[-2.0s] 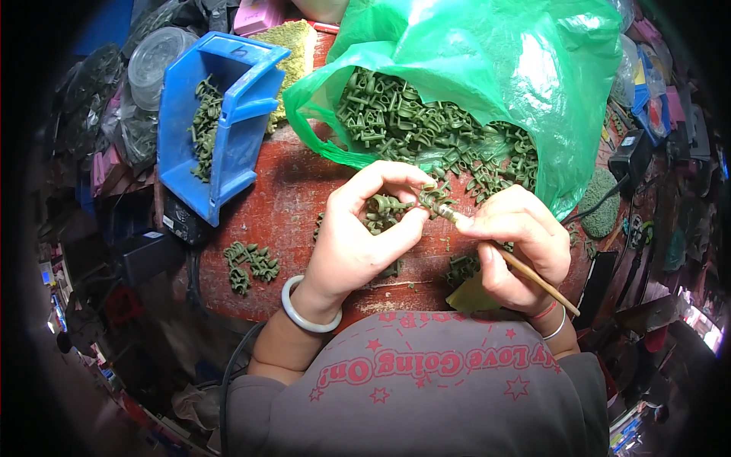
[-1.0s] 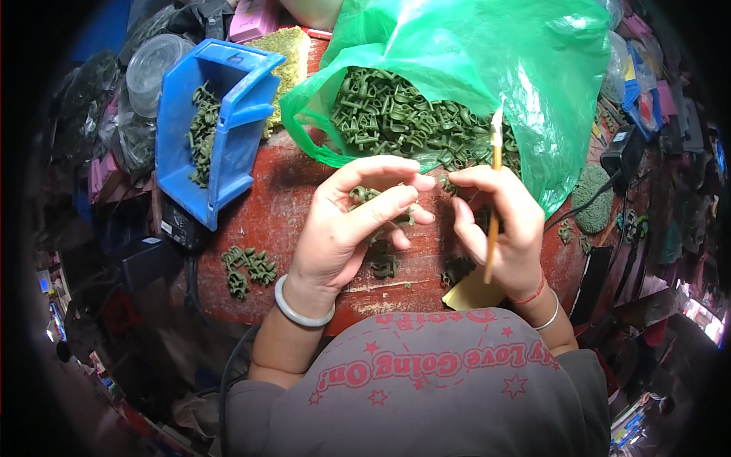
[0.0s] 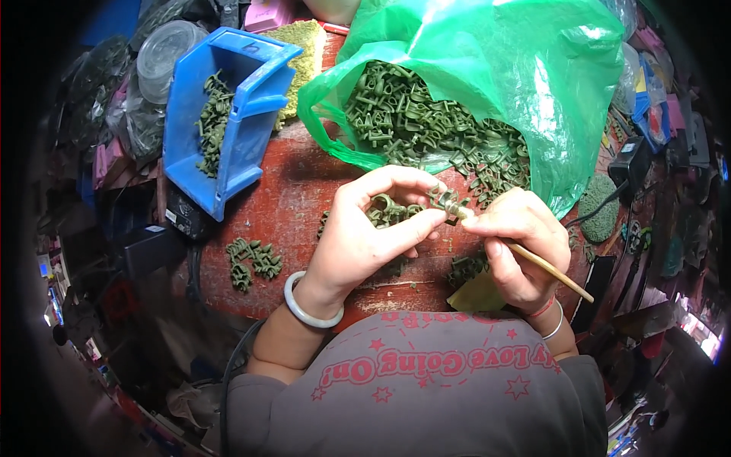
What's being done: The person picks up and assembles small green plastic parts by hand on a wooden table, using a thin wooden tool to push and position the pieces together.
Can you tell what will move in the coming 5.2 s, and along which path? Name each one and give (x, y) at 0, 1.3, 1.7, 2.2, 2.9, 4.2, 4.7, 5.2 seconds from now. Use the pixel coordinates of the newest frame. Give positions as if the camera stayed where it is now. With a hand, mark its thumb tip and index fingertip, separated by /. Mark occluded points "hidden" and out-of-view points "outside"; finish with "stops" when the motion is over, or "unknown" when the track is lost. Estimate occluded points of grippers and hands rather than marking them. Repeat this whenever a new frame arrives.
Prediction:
wooden-handled craft knife: (520, 249) (486, 203) (495, 215) (525, 221) (528, 242) (581, 288) (533, 412) (562, 411)
handful of green plastic parts: (389, 211) (391, 230) (395, 222) (395, 223) (386, 218) (285, 225) hidden hidden
small green plastic clip: (447, 205) (413, 220) hidden hidden hidden hidden hidden hidden
small green plastic clip: hidden (453, 195) (447, 240) (452, 228) (447, 201) (365, 176) hidden hidden
small green plastic clip: (323, 224) (323, 224) (323, 224) (323, 224) (323, 224) (323, 224) (323, 224) (355, 226)
left hand: (437, 217)/(439, 187) (401, 186)/(409, 189) (443, 227)/(440, 211) (440, 230)/(438, 216) (437, 227)/(439, 187) (334, 197)/(320, 141) (211, 138)/(200, 121) (363, 233)/(356, 217)
right hand: (493, 236)/(476, 221) (470, 204)/(468, 185) (473, 230)/(470, 201) (478, 248)/(489, 219) (492, 226)/(482, 206) (550, 383)/(528, 356) outside outside

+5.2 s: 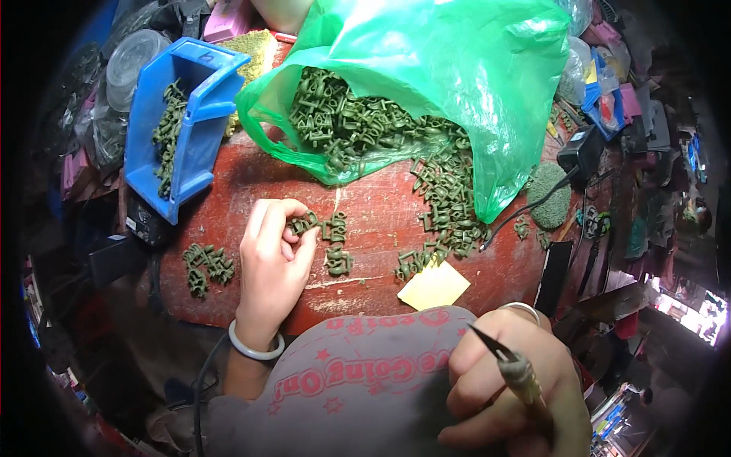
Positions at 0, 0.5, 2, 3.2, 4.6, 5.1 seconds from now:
wooden-handled craft knife: (528, 391) (510, 342) (475, 236) hidden (470, 238) hidden
handful of green plastic parts: hidden hidden hidden (327, 208) (336, 215) (310, 201)
small green plastic clip: (304, 224) (339, 190) (393, 207) hidden hidden hidden
small green plastic clip: hidden hidden hidden (380, 188) (391, 198) (350, 169)
left hand: (313, 231)/(305, 215) (368, 202)/(358, 169) (393, 230)/(407, 201) (379, 207)/(363, 199) (388, 219)/(388, 188) (356, 184)/(346, 162)
right hand: outside (495, 395)/(486, 416) (427, 228)/(424, 211) (651, 321)/(648, 369) (419, 220)/(411, 196) unknown

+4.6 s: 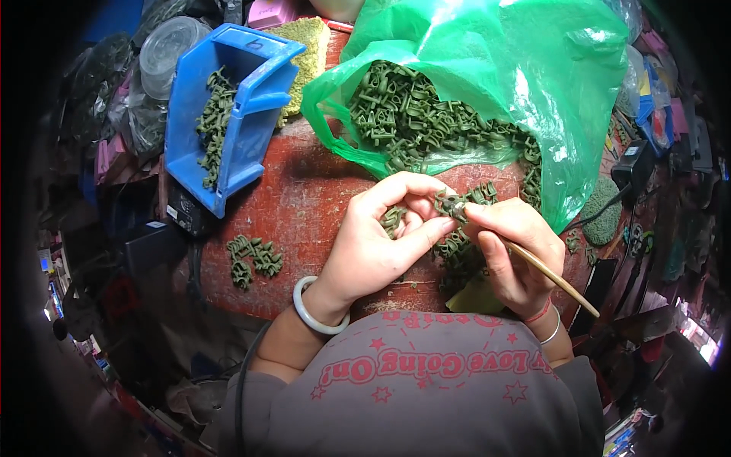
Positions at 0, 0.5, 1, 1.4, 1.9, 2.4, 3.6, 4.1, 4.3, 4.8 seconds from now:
wooden-handled craft knife: (525, 256) hidden hidden hidden hidden (485, 248) (530, 271) (561, 245) (516, 229) (506, 234)
handful of green plastic parts: (392, 219) (366, 205) hidden hidden hidden (366, 210) (396, 224) (397, 222) (403, 212) (410, 224)
small green plastic clip: (449, 206) (409, 174) (386, 169) (389, 163) (393, 156) (390, 186) (449, 216) (436, 214) (432, 204) hidden
left hand: (445, 227)/(446, 196) (415, 191)/(404, 165) (398, 186)/(385, 163) (408, 187)/(401, 173) (394, 175)/(382, 153) (395, 203)/(393, 175) (442, 230)/(439, 200) (436, 228)/(435, 198) (426, 219)/(423, 186) (446, 229)/(446, 203)

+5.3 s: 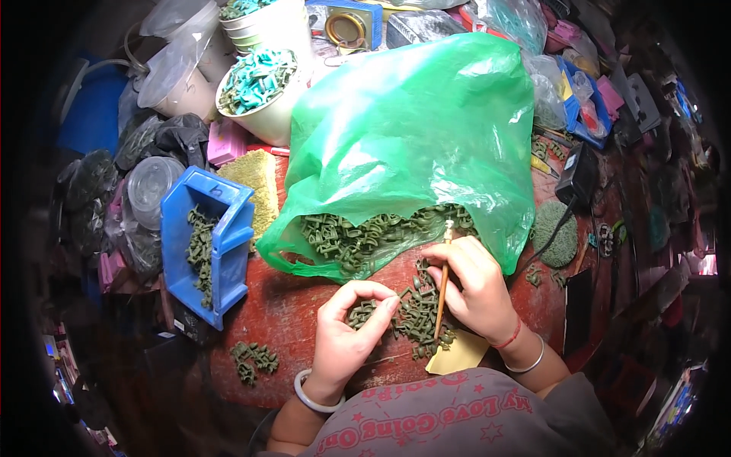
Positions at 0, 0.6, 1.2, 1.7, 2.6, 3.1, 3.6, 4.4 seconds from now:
wooden-handled craft knife: (443, 280) (446, 290) (458, 302) (470, 290) (444, 295) (452, 300) (463, 299) (468, 295)
handful of green plastic parts: (362, 314) (364, 312) (374, 318) (373, 322) (385, 319) (382, 322) (378, 325) (370, 317)
left hand: (392, 303)/(388, 298) (394, 301)/(389, 294) (412, 316)/(407, 285) (409, 319)/(407, 304) (416, 317)/(409, 297) (429, 328)/(425, 301) (419, 326)/(412, 300) (406, 315)/(397, 304)
right hand: (435, 274)/(431, 254) (441, 287)/(438, 268) (435, 301)/(441, 289) (445, 281)/(456, 269) (442, 298)/(439, 281) (443, 309)/(441, 292) (439, 301)/(449, 290) (438, 291)/(452, 281)

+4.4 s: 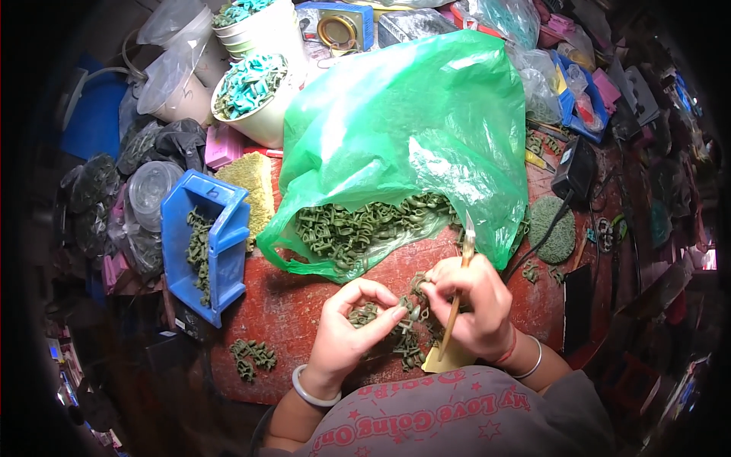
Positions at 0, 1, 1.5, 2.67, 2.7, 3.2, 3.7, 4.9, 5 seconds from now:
wooden-handled craft knife: (459, 291) (473, 324) hidden (450, 289) (450, 289) (468, 324) (468, 324) (447, 299) (450, 297)
small green plastic clip: (421, 284) (397, 305) (400, 305) hidden hidden hidden hidden hidden hidden
small green plastic clip: hidden hidden hidden (418, 300) (415, 303) (400, 298) (398, 299) hidden hidden
left hand: (400, 312)/(390, 301) (398, 318)/(389, 295) (399, 318)/(390, 297) (397, 311)/(389, 293) (402, 314)/(394, 294) (397, 314)/(390, 288) (397, 313)/(388, 289) (407, 321)/(400, 301) (409, 324)/(402, 304)
right hand: (430, 288)/(442, 278) (427, 317)/(414, 305) unknown

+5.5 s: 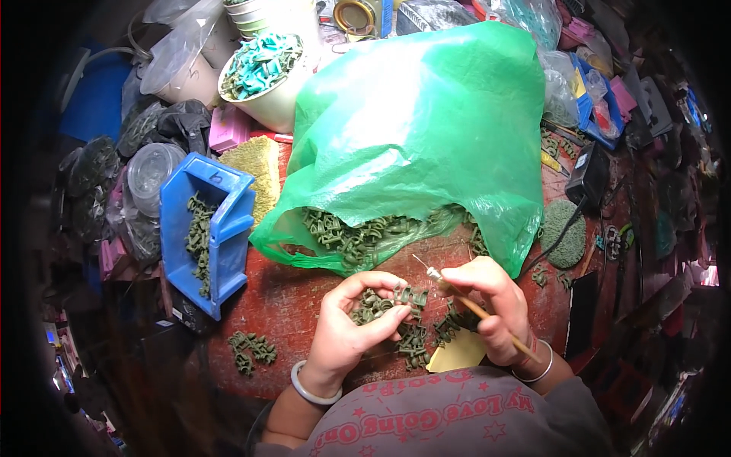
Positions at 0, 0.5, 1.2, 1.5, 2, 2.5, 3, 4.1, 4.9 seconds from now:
wooden-handled craft knife: (477, 311) (479, 333) (439, 302) (454, 294) (458, 296) (438, 301) (442, 299) (457, 307) (487, 317)
handful of green plastic parts: (370, 306) (368, 311) (192, 242) stops
small green plastic clip: hidden hidden hidden (416, 293) (407, 297) (392, 291) hidden hidden hidden
left hand: (407, 312)/(402, 285) (403, 314)/(400, 289) (195, 247)/(180, 230) (331, 294)/(322, 270) (405, 311)/(402, 278) (395, 306)/(387, 274) (381, 298)/(372, 293) (409, 315)/(410, 289) (407, 314)/(407, 289)
right hand: (452, 320)/(446, 283) (445, 320)/(432, 311) (435, 311)/(421, 295) (430, 300)/(427, 283) (429, 302)/(430, 289) (433, 310)/(429, 298) (438, 316)/(428, 295) (421, 317)/(427, 306) (446, 315)/(434, 304)

